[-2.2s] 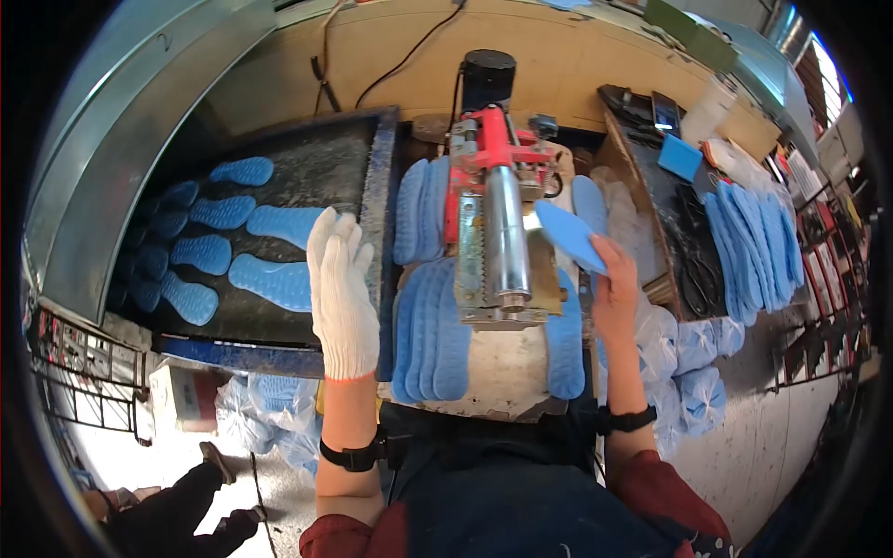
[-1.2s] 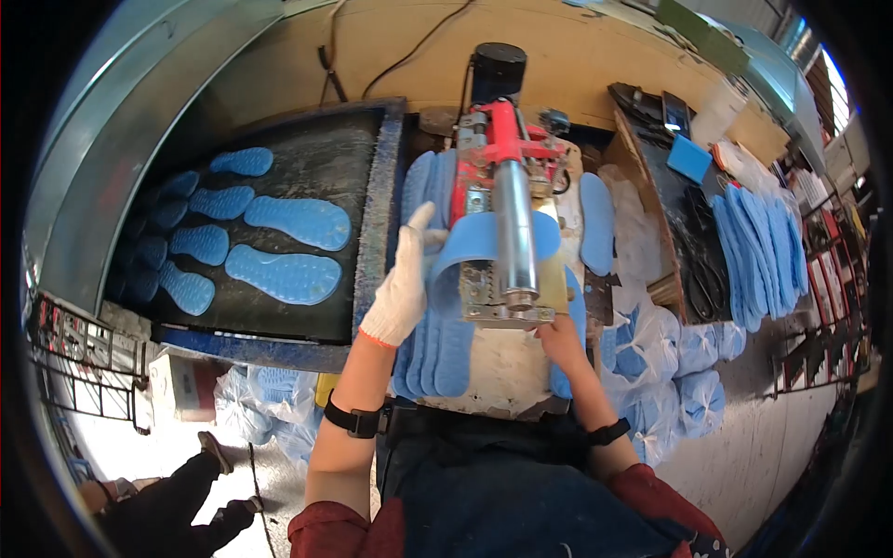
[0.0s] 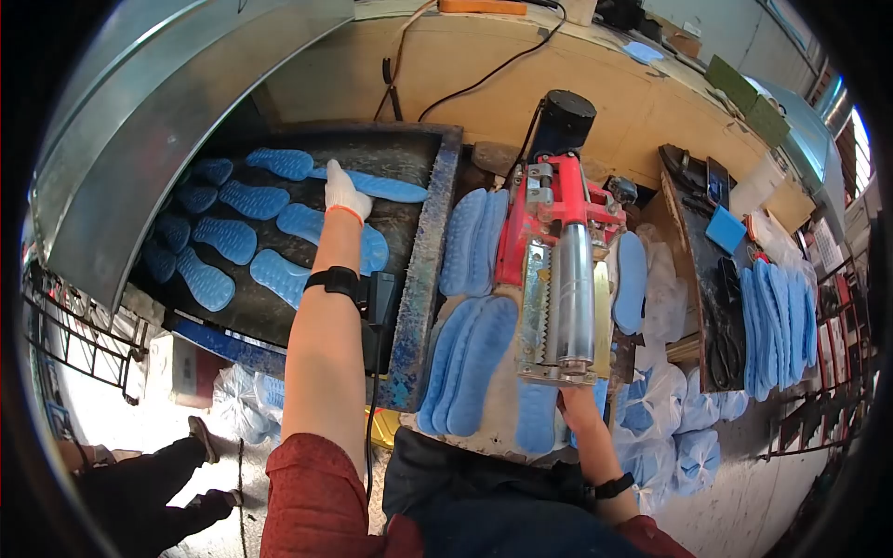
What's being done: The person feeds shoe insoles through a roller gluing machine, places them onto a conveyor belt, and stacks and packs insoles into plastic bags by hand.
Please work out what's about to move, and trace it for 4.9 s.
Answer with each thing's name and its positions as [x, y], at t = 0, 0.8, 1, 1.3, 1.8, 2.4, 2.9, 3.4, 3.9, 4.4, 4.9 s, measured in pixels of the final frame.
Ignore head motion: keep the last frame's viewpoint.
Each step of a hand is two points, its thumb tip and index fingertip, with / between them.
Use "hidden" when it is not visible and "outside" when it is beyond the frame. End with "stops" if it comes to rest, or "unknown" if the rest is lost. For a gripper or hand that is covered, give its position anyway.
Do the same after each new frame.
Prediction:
blue foam insole: [371, 184] [356, 194] stops
blue foam insole: [536, 412] [532, 335] [561, 287] [569, 307] [517, 267] [500, 394] [647, 407] [602, 297] [549, 296] [489, 353] [400, 172]
left hand: [330, 161]/[346, 168] [487, 305]/[496, 261] [517, 289]/[542, 256] [508, 319]/[538, 283] [504, 275]/[500, 239] [450, 377]/[443, 324] [472, 418]/[477, 323] [510, 280]/[528, 222] [499, 265]/[502, 231] [451, 322]/[490, 314] [374, 145]/[393, 146]
right hand: [553, 371]/[553, 362] [557, 386]/[548, 379] [566, 387]/[557, 383] [562, 385]/[553, 383] [565, 387]/[556, 380] [546, 446]/[533, 415] [641, 418]/[646, 374] [640, 334]/[634, 296] [603, 368]/[612, 347] [581, 374]/[599, 355] [584, 380]/[595, 360]

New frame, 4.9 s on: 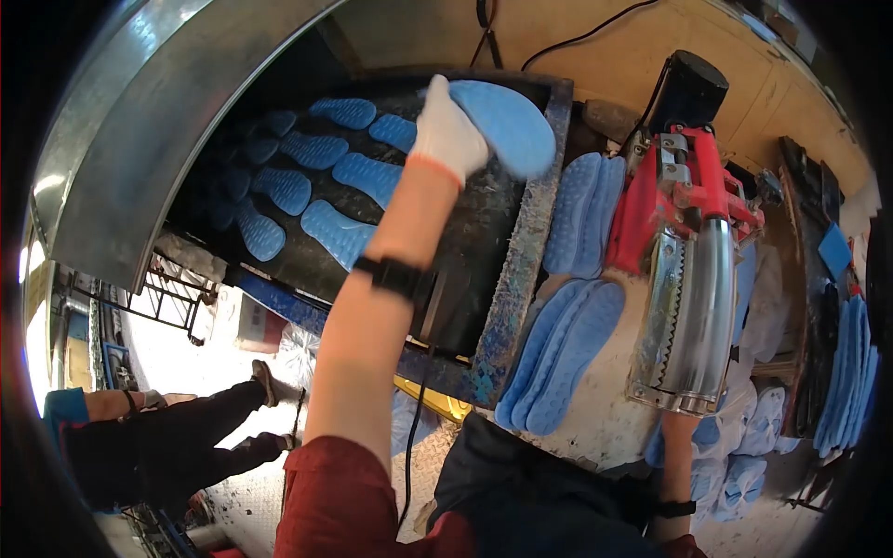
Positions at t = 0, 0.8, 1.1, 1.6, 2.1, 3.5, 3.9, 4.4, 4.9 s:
blue foam insole: [502, 123] [456, 96] stops
left hand: [472, 86]/[496, 90] [535, 333]/[536, 302] [537, 344]/[531, 293] [557, 366]/[545, 296] [558, 364]/[544, 298] [576, 374]/[572, 331] [572, 348]/[569, 314] [599, 354]/[578, 311] [588, 362]/[580, 308]
right hand: [673, 389]/[688, 369] [684, 386]/[689, 371] [681, 388]/[695, 370] [679, 385]/[692, 368] [678, 387]/[690, 365] [677, 399]/[708, 384] [679, 389]/[698, 373] [668, 386]/[691, 371] [693, 388]/[711, 366]

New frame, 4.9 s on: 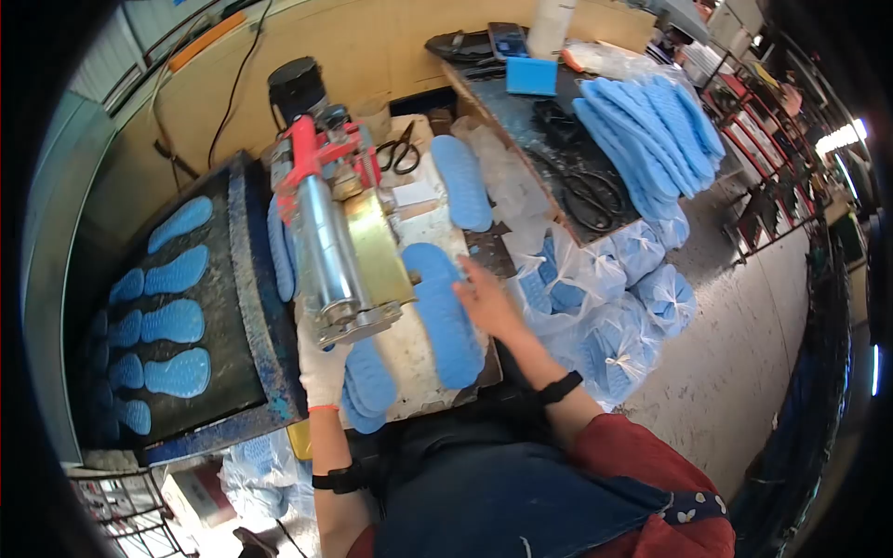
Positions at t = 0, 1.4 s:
right hand: [456, 286]/[460, 259] [651, 123]/[654, 102]

